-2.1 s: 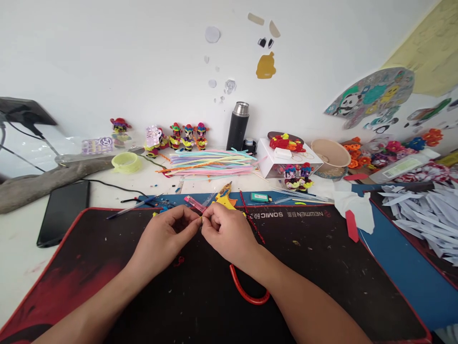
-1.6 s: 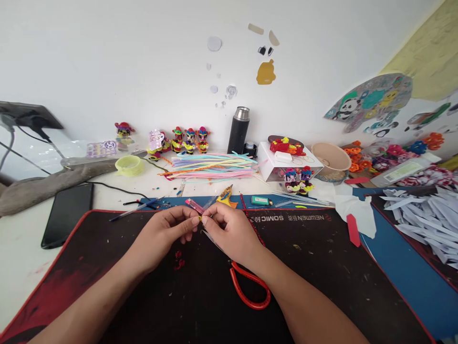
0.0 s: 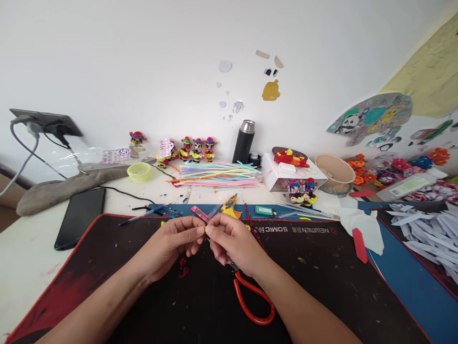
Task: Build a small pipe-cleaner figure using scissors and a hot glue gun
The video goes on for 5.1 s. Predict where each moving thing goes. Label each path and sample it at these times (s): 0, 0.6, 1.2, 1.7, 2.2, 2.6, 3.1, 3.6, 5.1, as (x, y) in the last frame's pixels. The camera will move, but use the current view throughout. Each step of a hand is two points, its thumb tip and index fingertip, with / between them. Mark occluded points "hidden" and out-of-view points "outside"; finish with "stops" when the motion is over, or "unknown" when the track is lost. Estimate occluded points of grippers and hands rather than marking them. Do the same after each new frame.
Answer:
left hand: (209, 228)/(204, 236) (211, 227)/(203, 234) (207, 227)/(207, 223) (207, 230)/(211, 227) (206, 228)/(207, 228) (216, 242)/(216, 244) (220, 235)/(225, 240) stops
right hand: (203, 225)/(210, 232) (207, 222)/(210, 229) (207, 224)/(213, 228) (205, 226)/(212, 230) (214, 215)/(216, 223) (225, 206)/(226, 212) (226, 205)/(227, 211) (223, 208)/(225, 214) (222, 209)/(224, 214)

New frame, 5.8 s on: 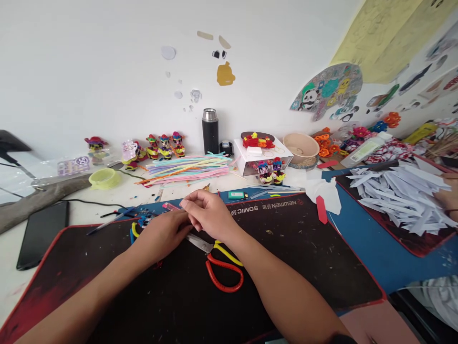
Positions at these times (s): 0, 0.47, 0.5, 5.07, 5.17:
left hand: (189, 223)/(193, 228) (191, 224)/(193, 227) (191, 223)/(193, 227) (166, 231)/(169, 238) (178, 225)/(180, 233)

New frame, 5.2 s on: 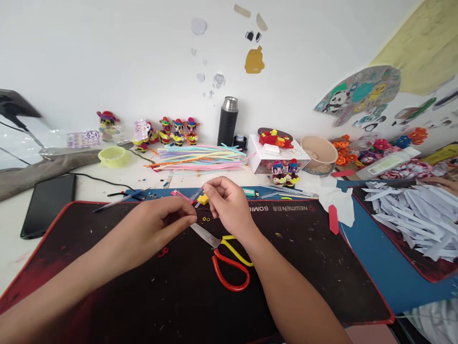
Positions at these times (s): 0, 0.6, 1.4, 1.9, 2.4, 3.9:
left hand: (193, 217)/(191, 224) (200, 216)/(205, 219) (200, 214)/(205, 218) (198, 212)/(202, 216) (197, 212)/(200, 217) (201, 212)/(203, 217)

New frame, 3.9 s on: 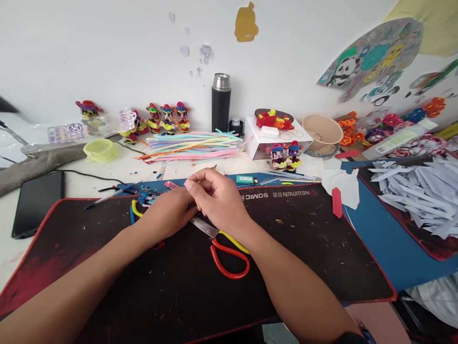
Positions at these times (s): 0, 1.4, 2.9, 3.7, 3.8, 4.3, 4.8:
small yellow pipe-cleaner ring: hidden hidden (183, 190) (181, 191) (181, 191) (181, 191) (190, 181)
left hand: (197, 203)/(199, 208) (195, 205)/(201, 210) (180, 187)/(178, 195) (177, 187)/(176, 196) (177, 187)/(177, 196) (180, 188)/(180, 197) (186, 202)/(188, 205)
right hand: (185, 182)/(187, 186) (185, 183)/(187, 187) (183, 188)/(184, 191) (183, 190)/(183, 194) (182, 190)/(183, 194) (182, 192)/(184, 195) (187, 180)/(194, 185)

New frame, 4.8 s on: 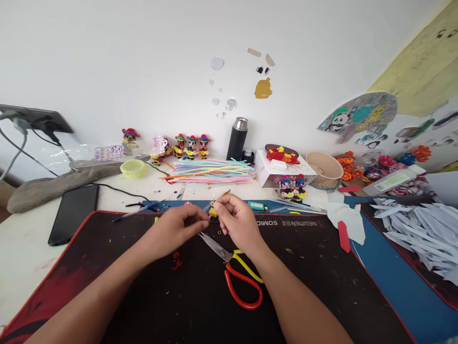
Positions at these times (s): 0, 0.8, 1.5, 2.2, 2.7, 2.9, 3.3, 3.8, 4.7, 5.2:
scissors with red and yellow handles: (233, 262) (214, 263) (209, 262) (157, 184) (154, 191) (155, 193) (156, 196) (156, 199) (154, 199) (148, 197)
left hand: (209, 223)/(208, 226) (225, 295)/(233, 280) (225, 300)/(227, 289) (103, 150)/(138, 170) (83, 170)/(138, 178) (90, 173)/(139, 180) (103, 174)/(143, 186) (111, 179)/(142, 188) (113, 173)/(141, 192) (102, 176)/(133, 190)
right hand: (213, 203)/(216, 208) (216, 202)/(218, 206) (213, 204)/(216, 209) (214, 202)/(217, 207) (213, 203)/(217, 210) (211, 204)/(215, 211) (209, 207)/(213, 213) (209, 208)/(210, 214) (210, 209)/(210, 215) (197, 228)/(194, 230)

